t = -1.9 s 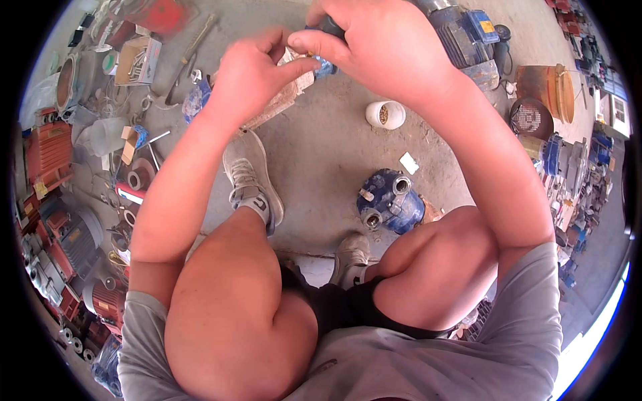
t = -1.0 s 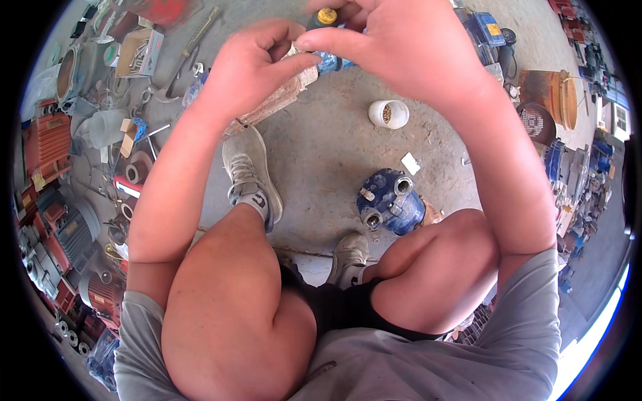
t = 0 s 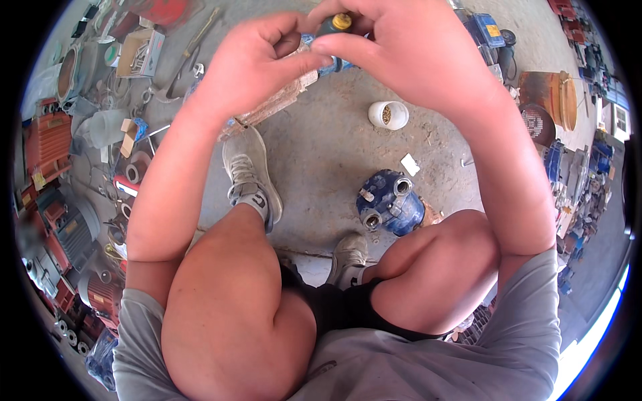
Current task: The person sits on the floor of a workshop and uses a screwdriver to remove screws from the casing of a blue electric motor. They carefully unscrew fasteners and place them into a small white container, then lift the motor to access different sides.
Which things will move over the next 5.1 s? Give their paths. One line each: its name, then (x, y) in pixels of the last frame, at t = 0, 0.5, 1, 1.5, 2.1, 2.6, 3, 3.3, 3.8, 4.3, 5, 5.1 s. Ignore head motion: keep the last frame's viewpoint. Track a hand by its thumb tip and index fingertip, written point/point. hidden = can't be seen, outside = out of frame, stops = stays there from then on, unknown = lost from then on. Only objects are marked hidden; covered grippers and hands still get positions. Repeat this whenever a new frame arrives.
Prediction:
screwdriver with dark green and yellow handle: (335, 25) (318, 31) (315, 52) (307, 58) (321, 52) (316, 56) (326, 45) (319, 51) (311, 52) (296, 63) stops
left hand: (312, 59)/(303, 48) (312, 57)/(301, 51) (328, 64)/(335, 53) (272, 24)/(277, 15) (228, 32)/(242, 13) (209, 27)/(224, 15) (200, 23)/(219, 24) (204, 35)/(224, 30) (211, 36)/(219, 28) (219, 52)/(230, 45) (216, 48)/(235, 49) (216, 48)/(232, 50)
right hand: (317, 47)/(333, 27) (320, 45)/(329, 26) (336, 52)/(345, 33) (330, 59)/(346, 49) (345, 50)/(356, 35) (349, 53)/(357, 42) (348, 33)/(352, 27) (329, 39)/(352, 49) (320, 47)/(346, 44) (335, 62)/(324, 60) stops

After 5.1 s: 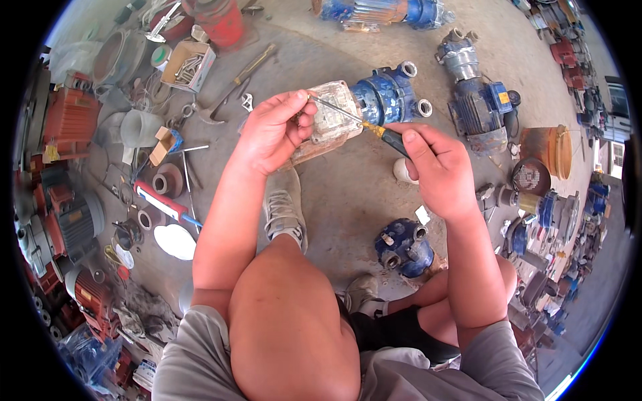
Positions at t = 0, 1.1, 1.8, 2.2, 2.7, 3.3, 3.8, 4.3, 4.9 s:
screwdriver with dark green and yellow handle: (376, 129) (322, 77) (304, 79) (280, 82) (295, 83) (306, 81) (309, 77) (298, 77) (298, 79)
left hand: (301, 93)/(312, 98) (291, 102)/(297, 90) (302, 94)/(306, 85) (281, 100)/(274, 90) (309, 84)/(297, 90) (290, 93)/(286, 88) (295, 96)/(297, 101) (297, 95)/(291, 103) (298, 96)/(290, 102)
right hand: (406, 135)/(392, 131) (332, 68)/(344, 55) (328, 64)/(306, 63) (278, 62)/(288, 56) (316, 63)/(302, 62) (331, 69)/(322, 63) (326, 71)/(338, 65) (305, 61)/(320, 54) (310, 64)/(345, 61)

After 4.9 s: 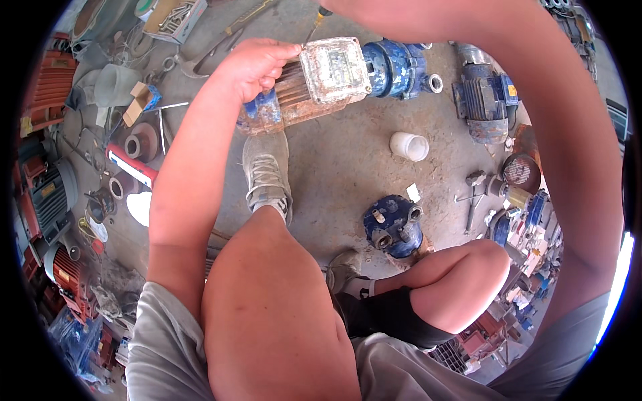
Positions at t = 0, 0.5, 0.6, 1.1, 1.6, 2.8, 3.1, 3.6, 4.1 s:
screwdriver with dark green and yellow handle: (320, 17) (320, 18) (319, 18) (313, 22) (318, 24) (326, 19) (324, 22) (332, 29) (339, 39)
left hand: (303, 47)/(292, 53) (302, 46)/(291, 53) (304, 47)/(293, 53) (297, 48)/(287, 54) (301, 46)/(285, 51) (303, 47)/(289, 53) (300, 49)/(293, 57) (304, 50)/(288, 55) (309, 65)/(305, 72)
right hand: (343, 0)/(383, 8) outside outside (324, 1)/(373, 11) (341, 10)/(369, 10) (356, 14)/(391, 19) (353, 11)/(376, 15) (366, 32)/(393, 32) (357, 31)/(373, 57)

